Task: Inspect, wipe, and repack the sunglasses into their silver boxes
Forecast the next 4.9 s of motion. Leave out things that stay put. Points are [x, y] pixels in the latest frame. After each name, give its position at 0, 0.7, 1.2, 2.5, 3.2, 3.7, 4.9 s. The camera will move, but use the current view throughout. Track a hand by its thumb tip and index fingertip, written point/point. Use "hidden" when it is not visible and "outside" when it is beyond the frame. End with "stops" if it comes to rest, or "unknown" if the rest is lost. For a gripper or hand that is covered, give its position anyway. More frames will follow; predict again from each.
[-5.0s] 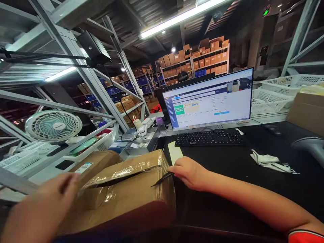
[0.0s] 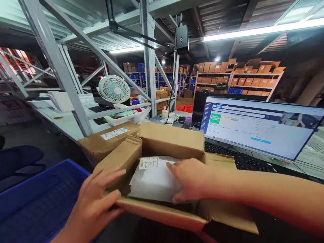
brown cardboard shipping box: [167, 179] [153, 168] [157, 167] [124, 150] [137, 146] stops
frosted plastic bag with white item: [154, 180] [208, 132] [250, 201] [250, 201] [250, 201] [264, 201] [198, 192]
box sleeve with sunglasses print: hidden [147, 173] [147, 173] [189, 125] [287, 167] [318, 176] [257, 181]
silver and red inner box: hidden [147, 173] [147, 173] [189, 125] [287, 167] [318, 176] [258, 183]
left hand: [122, 193]/[119, 198] [130, 199]/[125, 204] [143, 201]/[140, 205] [141, 164]/[130, 168] [240, 207]/[229, 188] [256, 198]/[247, 179] [185, 214]/[189, 203]
right hand: [178, 192]/[170, 169] [226, 125]/[220, 120] unknown

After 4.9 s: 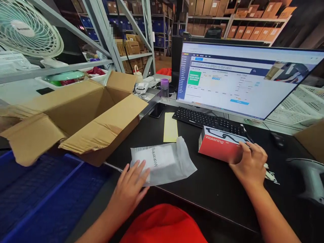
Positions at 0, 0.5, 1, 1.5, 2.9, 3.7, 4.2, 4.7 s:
frosted plastic bag with white item: [162, 163] [162, 164] [157, 167] [158, 152] [137, 137] stops
box sleeve with sunglasses print: [223, 145] [223, 149] [224, 151] hidden [217, 147] [212, 154] [199, 148] [196, 148]
silver and red inner box: [223, 146] [223, 150] [224, 151] hidden [217, 147] [212, 154] [199, 149] [198, 148]
left hand: [146, 184]/[152, 173] [138, 188]/[147, 179] [133, 186]/[137, 182] [138, 211]/[121, 199] [140, 150]/[147, 143] [202, 172]/[203, 137] [186, 154]/[180, 133] unknown
right hand: [235, 155]/[240, 143] [228, 160]/[239, 148] [182, 165]/[184, 161] [130, 129]/[152, 131] [198, 125]/[194, 114] [221, 173]/[223, 136] [231, 144]/[217, 148] [238, 164]/[240, 142]

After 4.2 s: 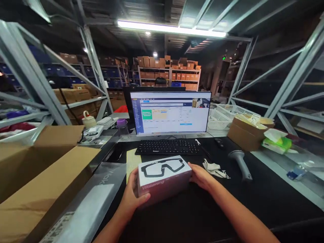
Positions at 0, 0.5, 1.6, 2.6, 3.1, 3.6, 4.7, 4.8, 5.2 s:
box sleeve with sunglasses print: [164, 178] [157, 180] [152, 197] [144, 182] [133, 186] [119, 190] [140, 171] [140, 172] [123, 156]
silver and red inner box: [164, 180] [158, 180] [176, 180] [180, 172] [180, 173] [184, 165] [179, 208] [175, 203] [172, 195]
right hand: [185, 163]/[180, 170] [189, 180]/[186, 159] [193, 160]/[195, 167] [195, 187]/[187, 158] [201, 185]/[192, 156] [199, 178]/[194, 155] [205, 241]/outside [204, 239]/outside [208, 183]/[199, 178]

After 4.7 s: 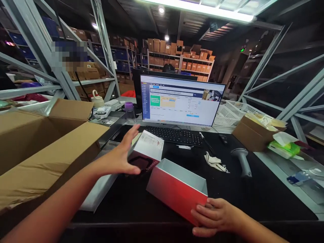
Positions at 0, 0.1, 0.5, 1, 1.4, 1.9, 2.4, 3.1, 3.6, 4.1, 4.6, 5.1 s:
box sleeve with sunglasses print: [147, 152] [147, 153] [132, 136] [135, 141] [133, 139] [131, 141] stops
silver and red inner box: [177, 190] [175, 186] [173, 178] [173, 178] [173, 178] [173, 178] [175, 179] [174, 146] [171, 141] stops
small white packet: [184, 147] [184, 147] [184, 147] [184, 147] [186, 134] [168, 182] [172, 148] stops
black zippered glasses case: hidden hidden hidden hidden hidden hidden hidden [202, 143] [181, 156] [184, 172] [172, 159] [165, 158]
left hand: [141, 167]/[140, 127] [145, 166]/[150, 134] [135, 137]/[116, 126] [139, 141]/[119, 132] [139, 143]/[114, 133] [143, 157]/[119, 144] [165, 197]/[163, 194] [165, 156]/[166, 157] [185, 176]/[171, 146] [174, 193]/[182, 156] [171, 165]/[169, 149] unknown
right hand: [199, 220]/[193, 230] [199, 218]/[191, 224] [210, 172]/[202, 167] [194, 147]/[184, 147] [188, 133]/[187, 136] [176, 178]/[174, 163] [189, 160]/[188, 149] [213, 150]/[204, 142] [185, 174]/[181, 156] [194, 156]/[188, 156] [177, 182]/[171, 185] [169, 193]/[161, 186]

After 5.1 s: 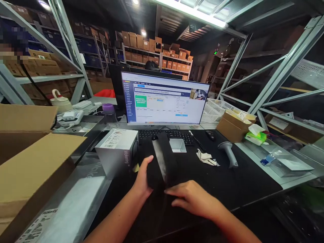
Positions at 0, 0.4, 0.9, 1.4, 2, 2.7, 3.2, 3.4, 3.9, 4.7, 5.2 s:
black zippered glasses case: [162, 164] [161, 158] [163, 167] [179, 179] [180, 172] hidden hidden hidden hidden hidden hidden
gray drawstring sunglasses pouch: [160, 159] [164, 153] [173, 155] [228, 138] [231, 138] [177, 162] [171, 165] [168, 172] [168, 168] [169, 165] [169, 167]
right hand: [171, 201]/[161, 196] [175, 164]/[170, 150] [182, 163]/[177, 148] [219, 138]/[218, 133] [223, 138]/[228, 136] [185, 162]/[187, 152] [182, 165]/[178, 167] [179, 170]/[173, 175] [179, 165]/[176, 169] [185, 173]/[178, 166] [180, 177]/[183, 176]

